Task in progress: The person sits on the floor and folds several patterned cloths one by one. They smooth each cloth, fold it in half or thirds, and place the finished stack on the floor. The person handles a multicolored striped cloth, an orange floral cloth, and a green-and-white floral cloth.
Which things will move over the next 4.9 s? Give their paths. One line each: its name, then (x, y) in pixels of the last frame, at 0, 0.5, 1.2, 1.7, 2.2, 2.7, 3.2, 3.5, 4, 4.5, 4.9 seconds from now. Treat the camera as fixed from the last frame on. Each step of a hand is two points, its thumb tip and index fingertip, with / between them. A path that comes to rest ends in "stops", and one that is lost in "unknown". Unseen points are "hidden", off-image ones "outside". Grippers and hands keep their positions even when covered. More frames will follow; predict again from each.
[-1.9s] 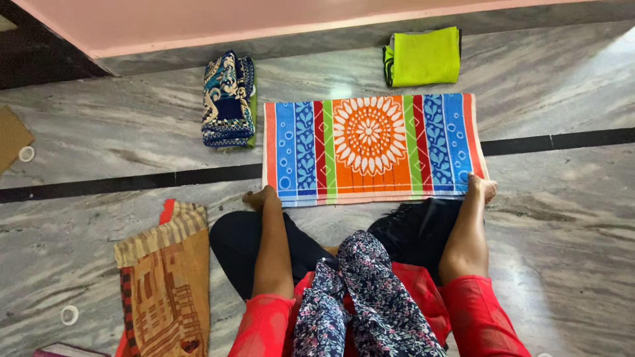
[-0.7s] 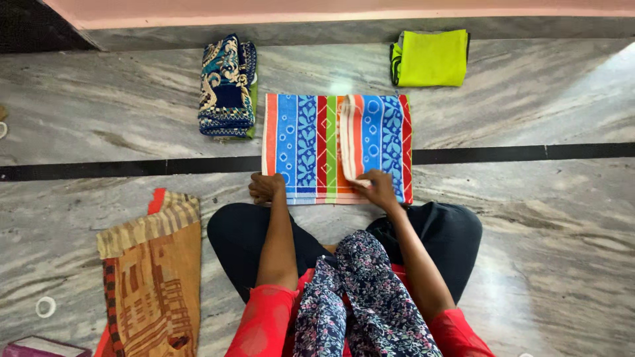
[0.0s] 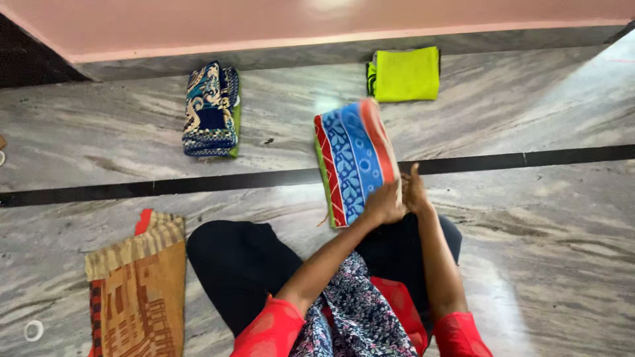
multicolored striped towel with orange floral panel: (355, 164) (340, 161) (319, 150) (319, 163) (317, 160) (321, 162) (327, 172) (338, 173) (337, 172) (332, 177) (332, 181)
left hand: (399, 205)/(395, 187) (328, 203)/(330, 201) (273, 173)/(264, 183) (260, 181)/(257, 186) (321, 139)/(314, 124) (299, 159)/(278, 143) (284, 183)/(260, 164) (293, 188)/(288, 169) (275, 166)/(267, 158) (297, 156)/(294, 150) (323, 185)/(318, 165)
right hand: (410, 162)/(387, 167) (362, 203)/(363, 203) (373, 169)/(373, 172) (366, 180)/(370, 186) (324, 135)/(336, 113) (346, 155)/(360, 138) (370, 195)/(392, 191) (387, 193)/(386, 173) (397, 164)/(398, 154) (390, 130)/(395, 121) (334, 171)/(340, 153)

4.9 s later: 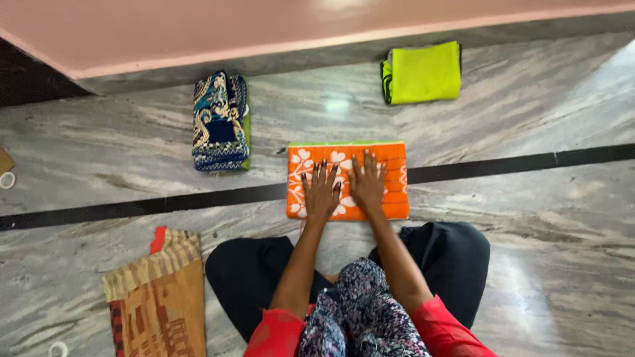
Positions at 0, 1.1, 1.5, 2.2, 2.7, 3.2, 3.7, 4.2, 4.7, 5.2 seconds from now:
multicolored striped towel with orange floral panel: (347, 181) (347, 184) (348, 176) (352, 174) (347, 182) (348, 173) (350, 179) (346, 179) (330, 177) (324, 139)
left hand: (338, 185)/(333, 165) (313, 174)/(305, 156) (314, 174)/(306, 156) (404, 188)/(403, 164) (319, 177)/(310, 158) (319, 174)/(309, 155) (352, 167)/(349, 148) (298, 186)/(274, 180) (300, 181)/(288, 177) (298, 183)/(297, 182)
right hand: (350, 171)/(355, 152) (381, 152)/(389, 140) (322, 163)/(328, 142) (405, 178)/(411, 158) (381, 175)/(393, 158) (370, 169)/(377, 151) (374, 170)/(379, 153) (384, 182)/(406, 168) (353, 216)/(350, 223) (325, 177)/(318, 182)

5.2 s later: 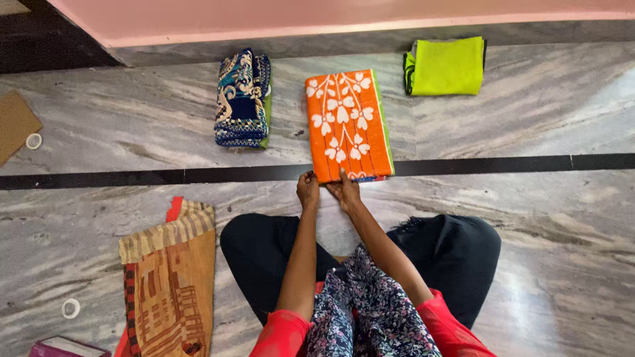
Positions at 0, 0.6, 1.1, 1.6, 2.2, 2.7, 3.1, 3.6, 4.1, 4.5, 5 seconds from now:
multicolored striped towel with orange floral panel: (347, 127) (344, 103) (357, 145) (357, 141) (346, 86) stops
navy blue paisley cloth: (243, 99) (243, 99) (243, 99) (243, 99) (243, 99) (243, 99) (240, 102) (246, 112) (261, 139) (274, 162) (259, 141)
green-and-white floral curtain with eyelets: (268, 111) (268, 111) (268, 111) (268, 111) (268, 111) (268, 111) (268, 111) (271, 123) (284, 153) (296, 177) (284, 153)
left hand: (314, 170)/(312, 170) (313, 173)/(310, 169) (319, 181)/(309, 176) (326, 189)/(317, 182) (328, 190)/(319, 182) (325, 183)/(312, 174) (265, 154)/(252, 130) (267, 156)/(256, 140) (274, 181)/(270, 173) (298, 204)/(288, 194) (278, 174)/(259, 157)
right hand: (341, 166)/(333, 171) (333, 141)/(329, 146) (416, 175)/(411, 182) (366, 162)/(361, 165) (348, 99)/(346, 101) (352, 166)/(346, 165) (369, 189)/(360, 186) (371, 189)/(362, 187) (378, 182)/(369, 181) (413, 175)/(407, 174) (410, 177)/(405, 178)

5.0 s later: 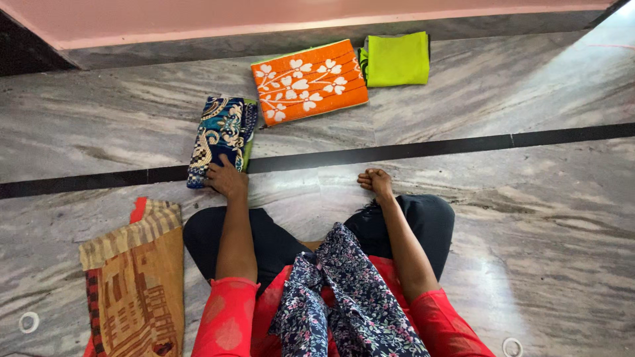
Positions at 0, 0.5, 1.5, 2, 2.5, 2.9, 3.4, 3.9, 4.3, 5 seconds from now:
navy blue paisley cloth: (222, 142) (187, 136) (131, 164) stops
green-and-white floral curtain with eyelets: (247, 152) (235, 147) (233, 155) (217, 161) (218, 153) (274, 133) (310, 156) (333, 159) (332, 159) (284, 161)
left hand: (243, 173)/(222, 158) (170, 148)/(157, 146) (228, 176)/(222, 176) (208, 165)/(215, 165) (213, 165)/(218, 164) (262, 167)/(259, 155) (295, 183)/(287, 178) (303, 192)/(294, 193) (309, 179)/(307, 171) (204, 180)/(200, 173)
right hand: (370, 168)/(366, 169) (372, 170)/(368, 170) (363, 169)/(360, 168) (305, 141)/(309, 135) (282, 111)/(293, 108) (368, 155)/(360, 148) (321, 175)/(340, 157) (380, 165)/(375, 164) (362, 174)/(374, 174) (342, 185)/(360, 175)

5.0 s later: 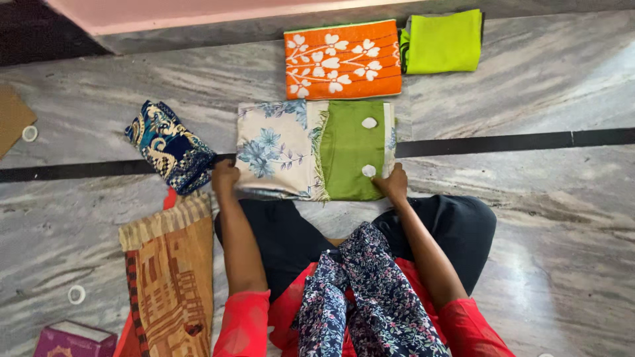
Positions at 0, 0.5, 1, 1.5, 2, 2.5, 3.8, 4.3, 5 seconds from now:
green-and-white floral curtain with eyelets: (316, 151) (337, 156) (336, 157) (337, 159) stops
left hand: (236, 165)/(233, 158) (256, 170)/(238, 158) (332, 178)/(318, 165) stops
right hand: (373, 178)/(393, 170) (399, 175)/(404, 173) stops

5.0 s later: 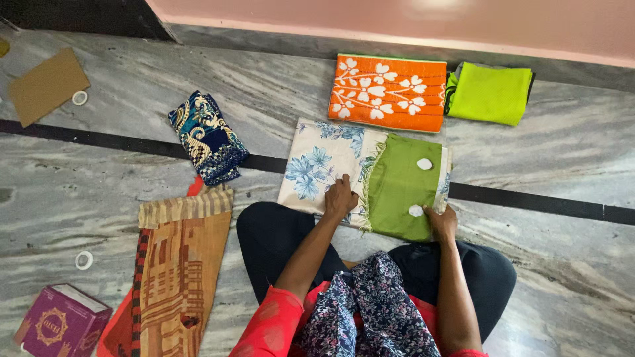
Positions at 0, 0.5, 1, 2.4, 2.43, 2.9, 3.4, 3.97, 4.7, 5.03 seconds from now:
green-and-white floral curtain with eyelets: (365, 178) (365, 175) (361, 151) (399, 175) (398, 174) (396, 169) (431, 76) (391, 161) (389, 164) (384, 166)
left hand: (353, 193)/(346, 180) (326, 155)/(326, 156) (227, 121)/(236, 123) (283, 176)/(269, 173) (283, 179)/(269, 176) (289, 155)/(288, 158) (244, 32)/(249, 34) (280, 170)/(263, 162) (325, 163)/(328, 151) (427, 188)/(415, 185)
right hand: (425, 204)/(433, 201) (424, 203)/(435, 198) (501, 189)/(507, 184) (495, 219)/(520, 231) (495, 220)/(521, 234) (504, 207)/(504, 217) outside (500, 208)/(506, 209) (454, 188)/(463, 176) (439, 193)/(458, 178)

